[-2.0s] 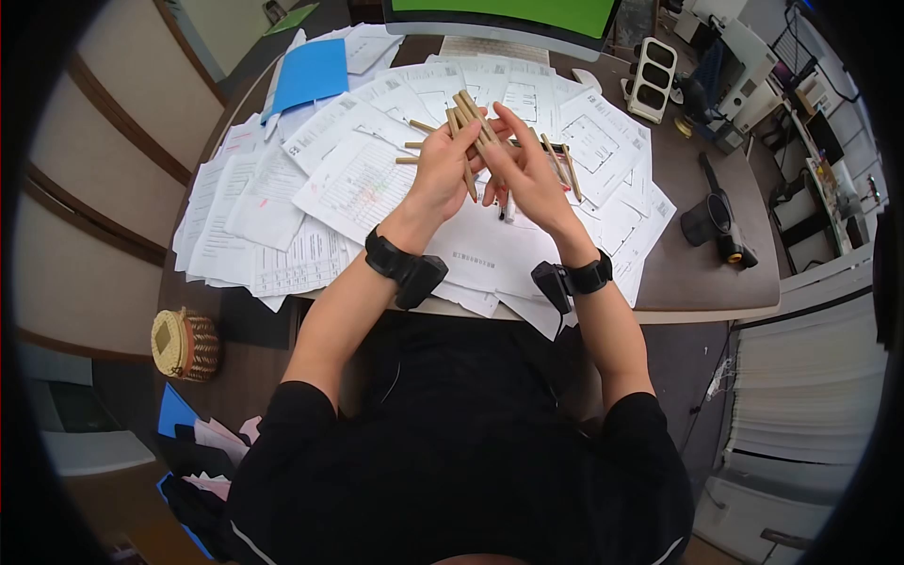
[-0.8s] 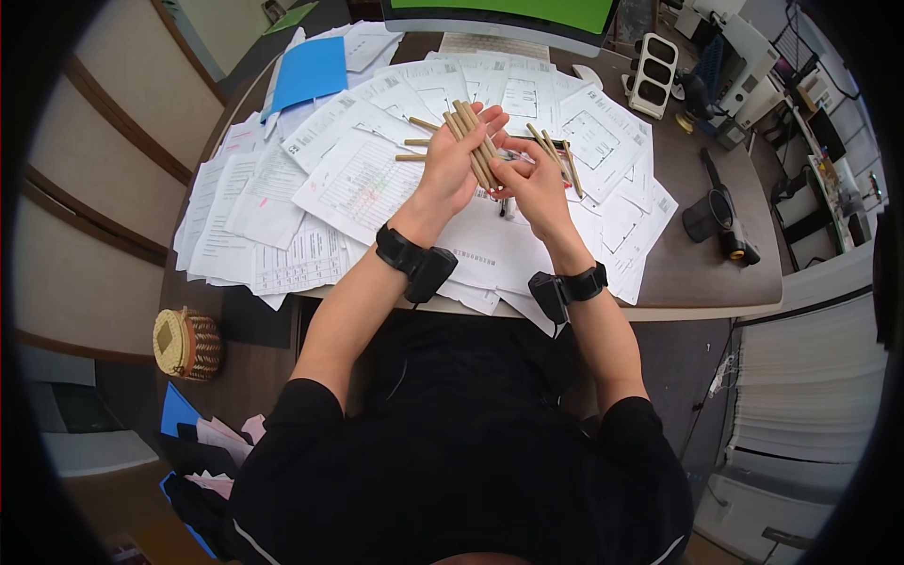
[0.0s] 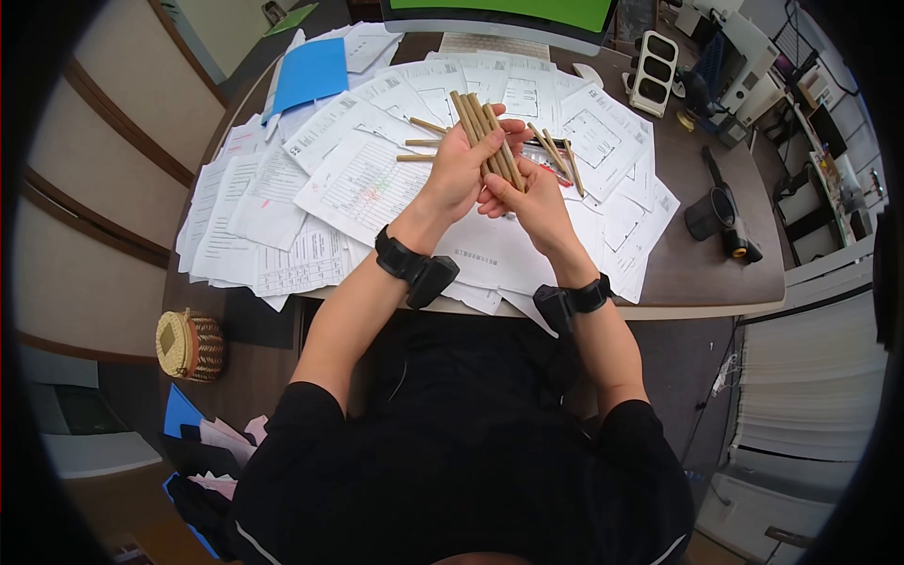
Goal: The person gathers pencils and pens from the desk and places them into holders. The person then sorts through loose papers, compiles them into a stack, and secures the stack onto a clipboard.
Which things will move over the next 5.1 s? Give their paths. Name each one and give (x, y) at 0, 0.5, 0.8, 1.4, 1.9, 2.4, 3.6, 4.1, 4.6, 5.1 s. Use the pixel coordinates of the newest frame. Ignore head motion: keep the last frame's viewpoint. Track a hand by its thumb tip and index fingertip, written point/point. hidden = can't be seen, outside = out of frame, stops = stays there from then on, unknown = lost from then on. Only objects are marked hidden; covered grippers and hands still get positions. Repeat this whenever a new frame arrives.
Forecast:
bundle of wooden pencils: (487, 141) (490, 128) (512, 114) (615, 87) (653, 104) (644, 96) hidden hidden hidden hidden
bunch of wooden pencils: (557, 157) (557, 157) (557, 157) (557, 157) (557, 157) (557, 157) (557, 157) (557, 156) (565, 150) (485, 180)
left hand: (499, 129)/(500, 109) (503, 127)/(511, 115) (527, 119)/(534, 112) (507, 113)/(506, 91) (370, 130)/(369, 114) (377, 132)/(377, 120) (451, 139)/(456, 136) (435, 161)/(443, 154) unknown
right hand: (494, 175)/(489, 178) (501, 165)/(489, 183) (506, 157)/(496, 173) (608, 113)/(595, 122) (650, 105)/(644, 112) (645, 91)/(645, 101) (574, 148)/(589, 159) (550, 154)/(573, 167) (555, 153)/(566, 162) (481, 189)/(490, 193)

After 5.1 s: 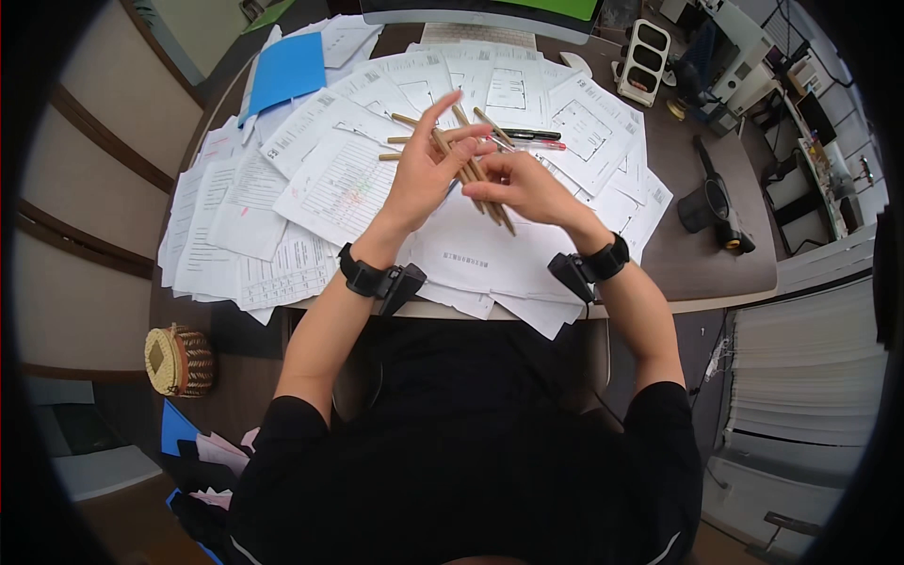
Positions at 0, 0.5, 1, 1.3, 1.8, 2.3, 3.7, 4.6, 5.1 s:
bunch of wooden pencils: (475, 181) (462, 198) (449, 202) (401, 195) (400, 200) (388, 191) (380, 200) (394, 207) (399, 204)
wooden pencil: (493, 126) (493, 126) (493, 126) (493, 126) (489, 122) (436, 118) (551, 108) (549, 130) (526, 111)
left hand: (468, 136)/(460, 104) (459, 142)/(473, 132) (441, 155)/(456, 144) (381, 145)/(396, 132) (382, 152)/(394, 137) (359, 151)/(360, 134) (355, 164)/(361, 148) (368, 162)/(374, 151) (377, 159)/(379, 151)
right hand: (471, 191)/(480, 194) (448, 188)/(460, 190) (440, 186)/(450, 188) (505, 120)/(521, 127) (496, 131)/(515, 133) (422, 132)/(448, 136) (541, 119)/(558, 127) (540, 147)/(553, 151) (516, 107)/(515, 134)

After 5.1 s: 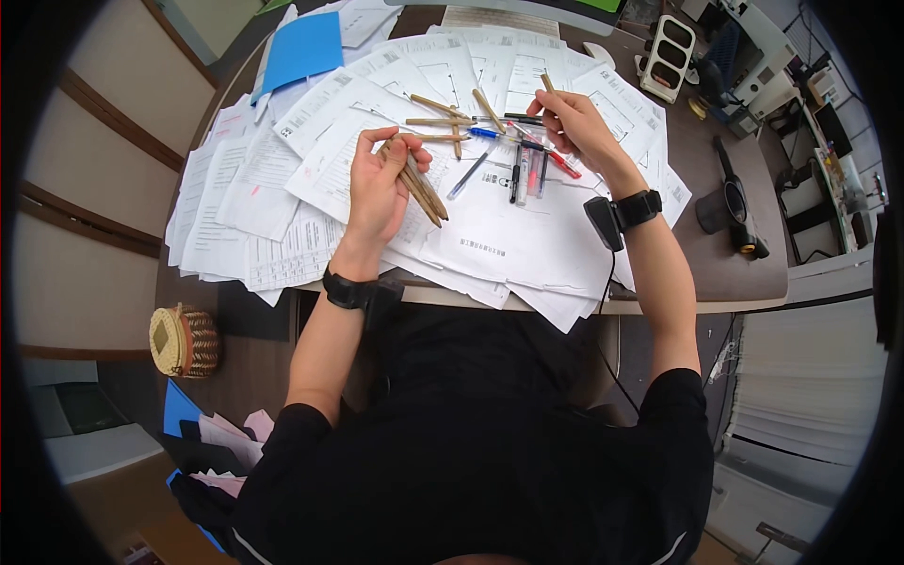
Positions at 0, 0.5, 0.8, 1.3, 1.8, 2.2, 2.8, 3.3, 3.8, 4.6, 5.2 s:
bunch of wooden pencils: (418, 186) (423, 191) (421, 194) (421, 206) (420, 216) (420, 228) (397, 208) (399, 211) (396, 207) (397, 205) (396, 197)
wooden pencil: (552, 99) (482, 176) (478, 179) (443, 209) (439, 216) (440, 206) (411, 186) (411, 189) (408, 188) (409, 190) (413, 174)
wooden pencil: (456, 133) (456, 133) (456, 133) (456, 133) (456, 133) (456, 133) (456, 133) (456, 133) (456, 133) (455, 132) (486, 123)
left hand: (397, 140)/(398, 131) (408, 139)/(402, 135) (408, 140)/(404, 136) (414, 151)/(414, 146) (417, 166)/(422, 150) (421, 176)/(433, 159) (385, 158)/(386, 150) (389, 159)/(389, 151) (381, 161)/(380, 154) (376, 162)/(377, 153) (374, 152)/(375, 138)
right hand: (542, 94)/(539, 121) (472, 148)/(484, 189) (470, 153)/(481, 193) (427, 198)/(442, 222) (414, 214)/(438, 218) (416, 217)/(454, 212) (423, 227)/(452, 238) (425, 228)/(446, 241) (426, 222)/(452, 234) (462, 153)/(479, 153) (531, 162)/(548, 163)

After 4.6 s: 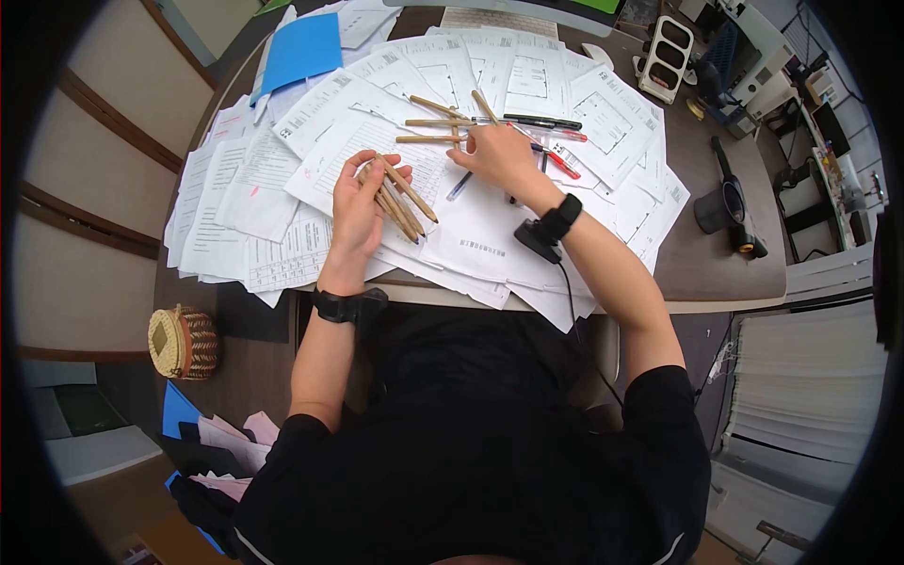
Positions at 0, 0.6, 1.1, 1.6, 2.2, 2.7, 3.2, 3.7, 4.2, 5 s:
bunch of wooden pencils: (397, 206) (396, 197) (427, 184) (426, 182) (432, 177) (451, 170) (468, 165) (679, 80) (668, 60) (665, 61)
wooden pencil: (410, 191) (413, 175) (433, 172) (431, 168) hidden hidden hidden hidden hidden hidden
wooden pencil: (455, 133) (489, 123) (435, 167) (435, 161) hidden hidden hidden hidden hidden hidden
left hand: (377, 163)/(377, 154) (374, 153)/(376, 139) (393, 148)/(403, 133) (397, 150)/(402, 135) (431, 146)/(424, 122) (458, 149)/(454, 122) (482, 144)/(472, 112) (385, 141)/(392, 118) (422, 121)/(424, 108) (428, 135)/(431, 125)
right hand: (461, 154)/(479, 154) (531, 162)/(548, 164) (473, 199)/(486, 198) (464, 187)/(481, 176) (448, 202)/(456, 202) (448, 211)/(445, 210) (471, 196)/(457, 203) (674, 87)/(663, 88) (665, 59)/(658, 63) (668, 50)/(663, 60)

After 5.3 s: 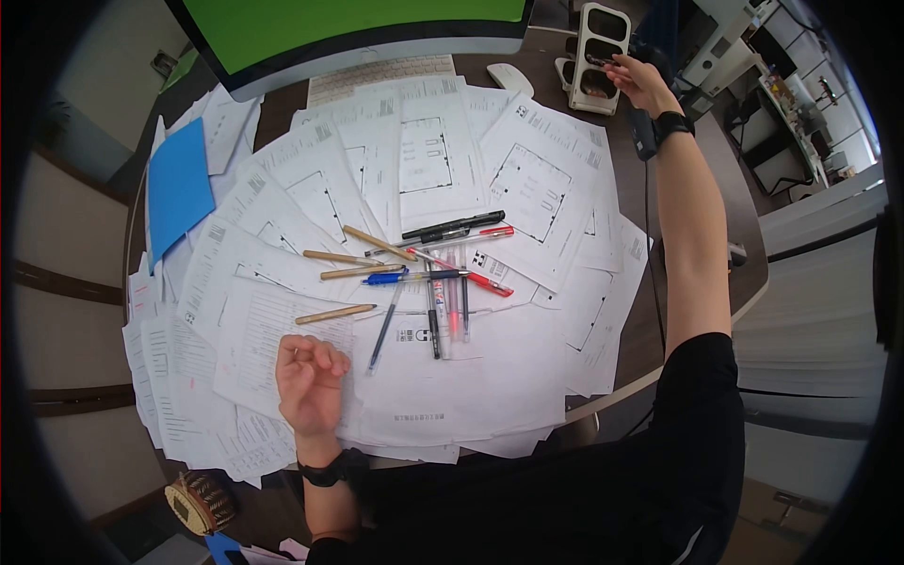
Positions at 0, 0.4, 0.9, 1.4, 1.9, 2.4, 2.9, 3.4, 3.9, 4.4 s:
wooden pencil: (336, 314) (336, 314) (336, 314) (336, 314) (336, 314) (336, 314) (336, 314) (336, 314) (336, 318) (306, 327)
small bunch of wooden pencils: (357, 257) (357, 257) (357, 257) (357, 257) (357, 257) (357, 257) (357, 257) (357, 257) (349, 252) (338, 262)
right hand: (613, 56)/(610, 63) (619, 73)/(621, 63) (602, 68)/(589, 51) (598, 68)/(591, 53) (596, 66)/(590, 49) (610, 68)/(603, 54) (611, 60)/(602, 40) (428, 243)/(426, 231) (386, 252)/(388, 237) (365, 282)/(363, 259)

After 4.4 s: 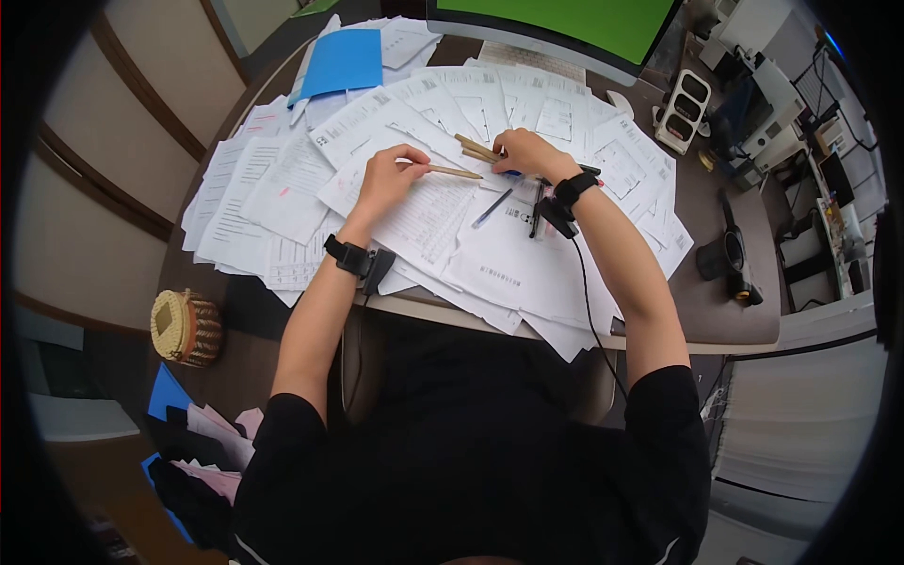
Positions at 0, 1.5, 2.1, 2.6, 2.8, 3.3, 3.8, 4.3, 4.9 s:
wooden pencil: (446, 169) (474, 177) (491, 181) (498, 186) (495, 187) hidden hidden hidden hidden
small bunch of wooden pencils: (480, 150) (487, 168) (505, 175) stops
left hand: (422, 170)/(423, 166) (456, 143)/(454, 126) (494, 142)/(490, 127) (503, 149)/(502, 135) (499, 149)/(499, 137) (506, 162)/(513, 146) (515, 158)/(516, 138) (517, 158)/(519, 138) (507, 146)/(508, 131)
right hand: (496, 169)/(499, 156) (478, 168)/(484, 183) (498, 174)/(494, 186) (505, 183)/(499, 190) (502, 181)/(497, 188) (504, 190)/(502, 191) (502, 181)/(505, 187) (504, 177)/(509, 187) (501, 192)/(511, 203)

